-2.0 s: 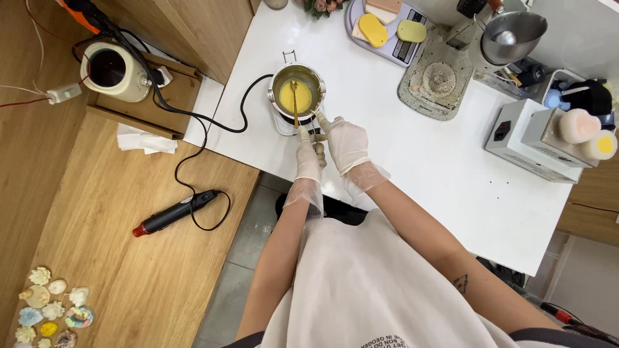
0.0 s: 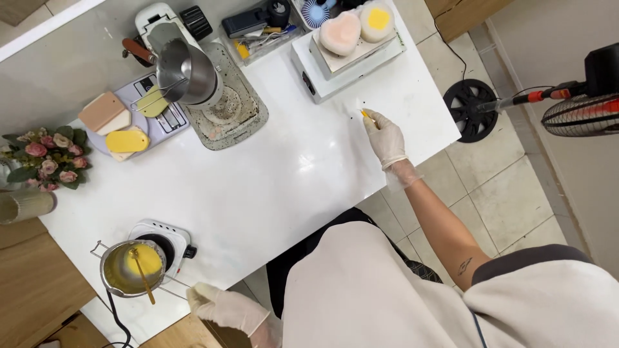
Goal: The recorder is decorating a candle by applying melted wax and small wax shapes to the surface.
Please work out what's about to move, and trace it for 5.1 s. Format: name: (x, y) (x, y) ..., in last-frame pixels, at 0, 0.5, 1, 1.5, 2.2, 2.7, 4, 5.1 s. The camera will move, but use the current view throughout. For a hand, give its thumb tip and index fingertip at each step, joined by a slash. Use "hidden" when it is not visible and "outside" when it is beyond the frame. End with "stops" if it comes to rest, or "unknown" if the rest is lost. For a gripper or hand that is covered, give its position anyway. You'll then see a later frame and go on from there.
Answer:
pink heart-shaped candle in a silicone mold: (339, 34) (339, 34) (340, 37) (257, 232) (113, 328) (113, 298) (124, 302) (123, 302)
yellow-handled craft knife: (366, 114) (338, 21) (344, 20) (266, 218) (134, 308) (131, 309) (138, 296) (142, 290)
left hand: (211, 303)/(208, 301) (258, 228)/(243, 222) (250, 239)/(244, 234) (248, 248)/(243, 223) outside/(102, 307) (72, 323)/(98, 290) (84, 325)/(114, 290) (74, 321)/(122, 283)
right hand: (365, 118)/(366, 111) (327, 65)/outside (338, 54)/(345, 16) (259, 245)/(255, 209) (139, 311)/(136, 300) (153, 311)/(123, 306) (162, 297)/(128, 294) (158, 292)/(133, 286)

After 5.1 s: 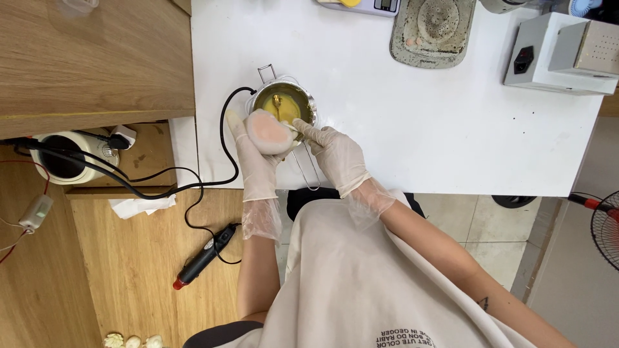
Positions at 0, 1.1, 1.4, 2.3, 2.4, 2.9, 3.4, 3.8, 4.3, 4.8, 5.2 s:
left hand: (226, 117)/(265, 113) (230, 109)/(242, 107) (229, 112)/(251, 106) (240, 113)/(272, 112) (238, 112)/(274, 113) (245, 109)/(284, 118) (240, 109)/(281, 119) (240, 111)/(287, 120) (228, 117)/(277, 112) (216, 120)/(265, 103) (226, 114)/(263, 95)

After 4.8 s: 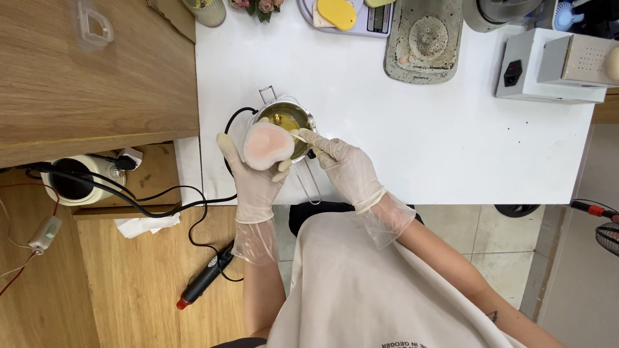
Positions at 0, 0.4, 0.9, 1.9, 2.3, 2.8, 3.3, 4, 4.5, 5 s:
yellow-handled craft knife: (304, 139) (305, 148) (305, 149) (299, 155) (299, 157) (299, 150) (299, 143) (303, 145) (305, 150) (300, 152)
left hand: (220, 136)/(266, 119) (229, 130)/(264, 112) (231, 130)/(268, 117) (225, 124)/(270, 129) (227, 117)/(271, 132) (229, 111)/(271, 127) (225, 115)/(265, 130) (225, 114)/(270, 130) (223, 120)/(276, 131) (233, 119)/(270, 120)
right hand: (316, 151)/(304, 130) (319, 158)/(303, 139) (316, 159)/(301, 140) (311, 167)/(297, 146) (309, 169)/(296, 148) (308, 164)/(297, 142) (308, 157)/(299, 138) (311, 161)/(302, 141) stops

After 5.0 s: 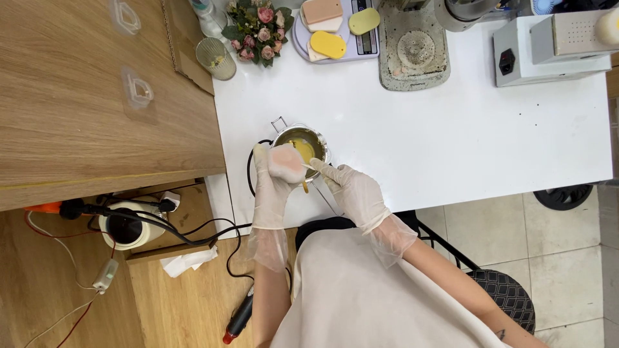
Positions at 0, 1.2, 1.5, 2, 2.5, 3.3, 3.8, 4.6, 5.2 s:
left hand: (254, 151)/(286, 148) (240, 152)/(276, 146) (239, 152)/(276, 146) (240, 155)/(275, 148) (240, 156)/(276, 148) (248, 152)/(270, 145) (244, 153)/(271, 146) (242, 153)/(276, 149) (248, 152)/(282, 151)
right hand: (327, 179)/(313, 160) (318, 182)/(306, 162) (318, 183)/(305, 164) (317, 182)/(304, 164) (314, 179)/(304, 159) (317, 178)/(308, 161) (317, 181)/(308, 164) (318, 182)/(308, 163) (322, 176)/(308, 159)

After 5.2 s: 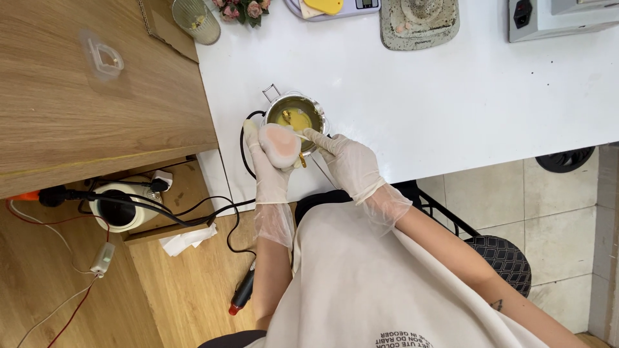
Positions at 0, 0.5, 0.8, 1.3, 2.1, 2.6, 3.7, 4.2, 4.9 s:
left hand: (241, 127)/(278, 125) (238, 123)/(278, 124) (242, 121)/(282, 129) (249, 118)/(287, 135) (260, 118)/(292, 138) (263, 118)/(301, 139) (256, 116)/(284, 134) (258, 119)/(288, 135) (248, 115)/(291, 132)

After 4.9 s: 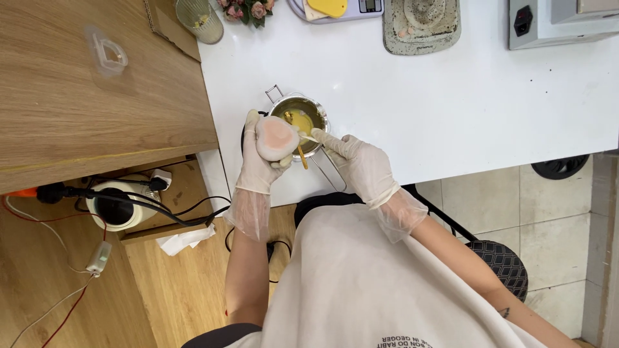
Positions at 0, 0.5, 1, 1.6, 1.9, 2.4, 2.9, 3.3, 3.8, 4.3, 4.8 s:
pink heart-shaped candle in a silicone mold: (277, 138) (279, 139) (280, 142) (285, 144) (285, 143) (285, 140) (287, 139) (291, 140) (287, 138) stops
left hand: (247, 111)/(290, 129) (253, 113)/(284, 130) (256, 113)/(289, 132) (263, 114)/(298, 133) (263, 114)/(301, 135) (256, 110)/(291, 129) (258, 110)/(295, 128) (263, 109)/(295, 129) (257, 112)/(293, 133) (252, 118)/(282, 114) (251, 122)/(281, 118)
right hand: (326, 152)/(312, 133) (326, 151)/(308, 131) (326, 150)/(309, 131) (325, 146)/(308, 129) (320, 144)/(306, 128) (317, 146)/(304, 128) (316, 141)/(308, 122) (316, 141)/(307, 125) (320, 141)/(310, 125) (318, 147)/(307, 131) (316, 145)/(306, 131)

